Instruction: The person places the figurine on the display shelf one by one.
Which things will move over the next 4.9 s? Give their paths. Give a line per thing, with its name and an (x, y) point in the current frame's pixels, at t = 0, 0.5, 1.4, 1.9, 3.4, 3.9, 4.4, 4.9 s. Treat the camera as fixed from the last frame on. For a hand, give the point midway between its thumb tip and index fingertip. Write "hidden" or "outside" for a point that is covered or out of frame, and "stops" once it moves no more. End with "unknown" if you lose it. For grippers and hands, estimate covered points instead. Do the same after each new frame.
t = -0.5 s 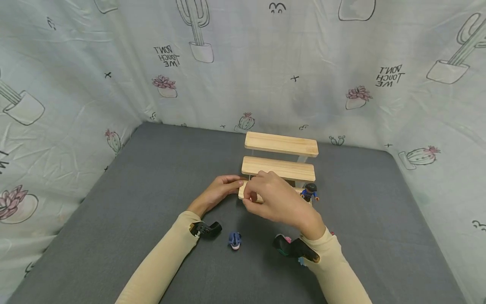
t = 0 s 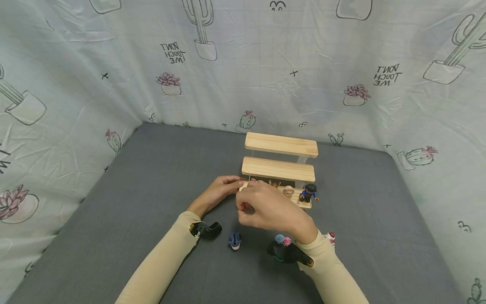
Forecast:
right hand: (241, 215) (228, 221) (222, 242) (221, 249) (223, 246) (219, 244) stops

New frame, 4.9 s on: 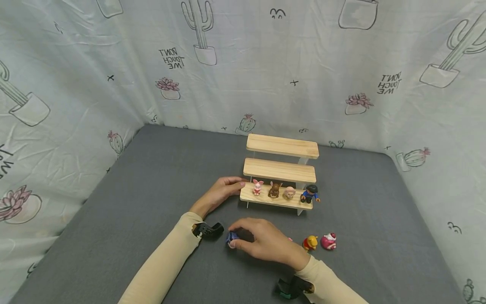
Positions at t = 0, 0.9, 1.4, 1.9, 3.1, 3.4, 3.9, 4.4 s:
blue Eeyore figurine: (232, 240) (239, 222) (247, 214) (255, 202) (284, 173) (296, 169) (309, 163) (318, 159)
right hand: (226, 240) (233, 226) (239, 216) (251, 204) (284, 170) (296, 167) (313, 160) (320, 156)

